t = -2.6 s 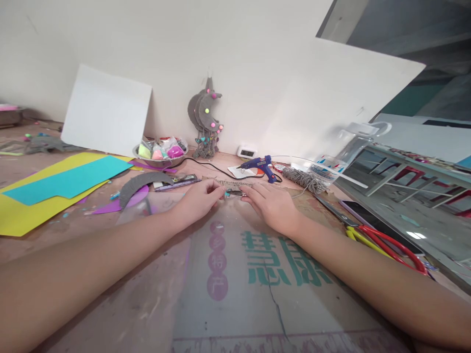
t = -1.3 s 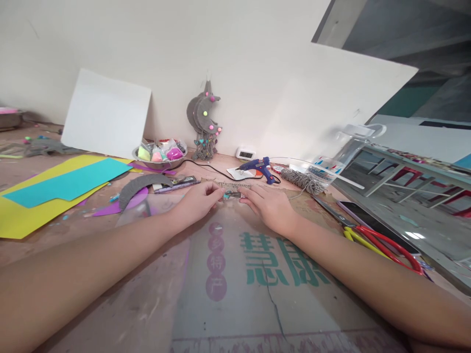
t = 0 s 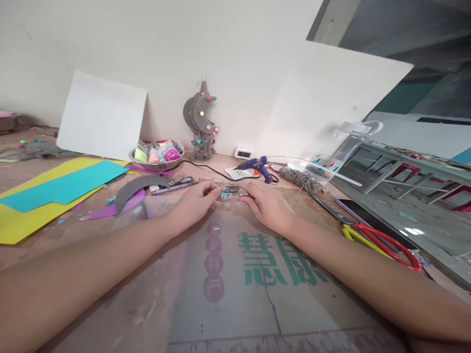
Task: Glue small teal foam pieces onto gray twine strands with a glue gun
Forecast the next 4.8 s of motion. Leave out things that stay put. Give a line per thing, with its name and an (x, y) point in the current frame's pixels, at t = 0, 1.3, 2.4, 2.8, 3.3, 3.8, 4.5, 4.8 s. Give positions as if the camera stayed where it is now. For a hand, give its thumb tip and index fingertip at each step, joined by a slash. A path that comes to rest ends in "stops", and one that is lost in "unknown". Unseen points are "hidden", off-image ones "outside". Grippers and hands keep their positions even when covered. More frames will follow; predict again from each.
small metal snips: (233, 192) (234, 194) (234, 193) (234, 193) (239, 183) (234, 192) (231, 198) (239, 184)
right hand: (240, 198)/(237, 187) (240, 198)/(237, 190) (242, 200)/(238, 191) (242, 200)/(237, 191) (247, 188)/(243, 180) (242, 198)/(237, 187) (240, 202)/(235, 193) (246, 190)/(242, 181)

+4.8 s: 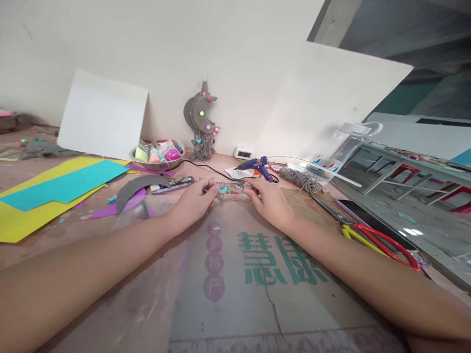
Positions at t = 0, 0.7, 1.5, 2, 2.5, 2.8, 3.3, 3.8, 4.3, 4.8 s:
blue hot glue gun: (256, 164) (256, 164) (259, 162) (254, 165) (273, 153) (278, 179) (269, 198) (266, 201) stops
small teal foam piece: (224, 189) (235, 197) (230, 195) (230, 195) (229, 193) (227, 191) stops
left hand: (221, 185)/(217, 195) (233, 198)/(230, 207) (227, 192)/(222, 205) (228, 193)/(226, 201) (225, 190)/(221, 203) (224, 189)/(221, 199) stops
right hand: (246, 190)/(242, 181) (239, 194)/(238, 201) (267, 168)/(267, 174) (252, 173)/(254, 170) (267, 164)/(261, 165) (269, 186)/(266, 189) (258, 205)/(257, 208) (255, 208)/(253, 202) (254, 208)/(252, 199) (254, 208)/(252, 198)

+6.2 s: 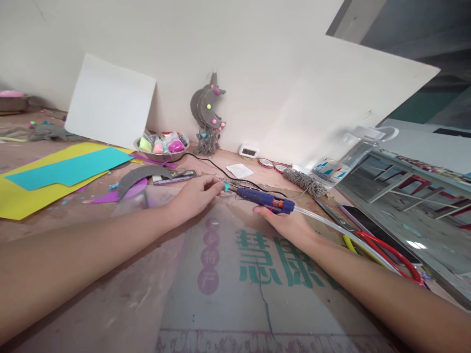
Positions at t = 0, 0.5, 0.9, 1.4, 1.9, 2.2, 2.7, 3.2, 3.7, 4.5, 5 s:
blue hot glue gun: (266, 200) (266, 199) (267, 199) (267, 198) (267, 199) (267, 199) (267, 199) (275, 191) (266, 152) (256, 162) (256, 162)
right hand: (255, 206)/(253, 200) (255, 206)/(254, 201) (256, 206)/(256, 204) (256, 206)/(259, 207) (256, 205)/(260, 207) (256, 205)/(259, 207) (255, 204)/(257, 206) (265, 196)/(263, 204) (261, 157)/(263, 164) (241, 194)/(242, 173) (242, 196)/(240, 200)

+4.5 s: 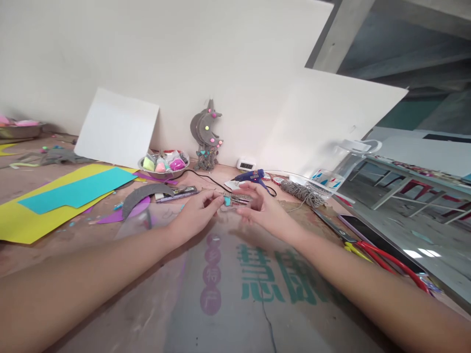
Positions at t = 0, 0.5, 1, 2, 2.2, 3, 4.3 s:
small teal foam piece: (227, 201) (227, 210) (231, 217) (231, 219) (232, 222) (234, 213) (231, 205)
left hand: (224, 197)/(221, 209) (225, 206)/(220, 216) (229, 212)/(222, 222) (229, 214)/(223, 224) (232, 214)/(226, 224) (230, 216)/(226, 226) (230, 211)/(227, 219)
right hand: (240, 210)/(240, 189) (240, 211)/(239, 215) (239, 211)/(239, 215) (237, 212)/(235, 217) (236, 215)/(235, 220) (240, 210)/(237, 215) (243, 208)/(242, 213)

